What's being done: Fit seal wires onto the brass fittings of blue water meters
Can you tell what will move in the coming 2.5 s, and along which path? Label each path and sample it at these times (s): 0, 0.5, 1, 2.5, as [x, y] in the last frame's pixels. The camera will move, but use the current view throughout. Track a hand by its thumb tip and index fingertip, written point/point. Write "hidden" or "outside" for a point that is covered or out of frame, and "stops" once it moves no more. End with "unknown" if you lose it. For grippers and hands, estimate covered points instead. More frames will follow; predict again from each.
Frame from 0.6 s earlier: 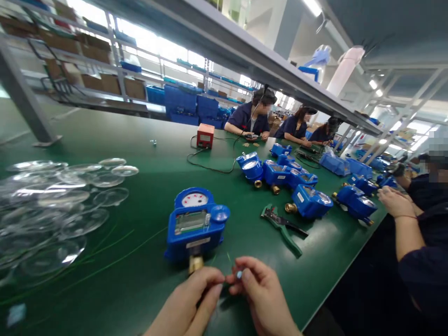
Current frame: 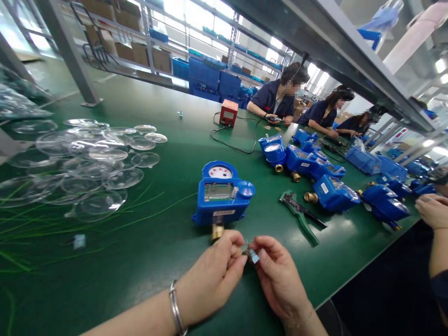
small light-blue seal with green wire: [253, 256] [250, 261] [252, 260] [243, 256]
left hand: [242, 259]/[244, 251] [242, 257]/[243, 246] [242, 260]/[244, 249] [237, 242]/[240, 236]
right hand: [260, 252]/[259, 242] [257, 262]/[259, 249] [258, 258]/[259, 244] [256, 266]/[264, 253]

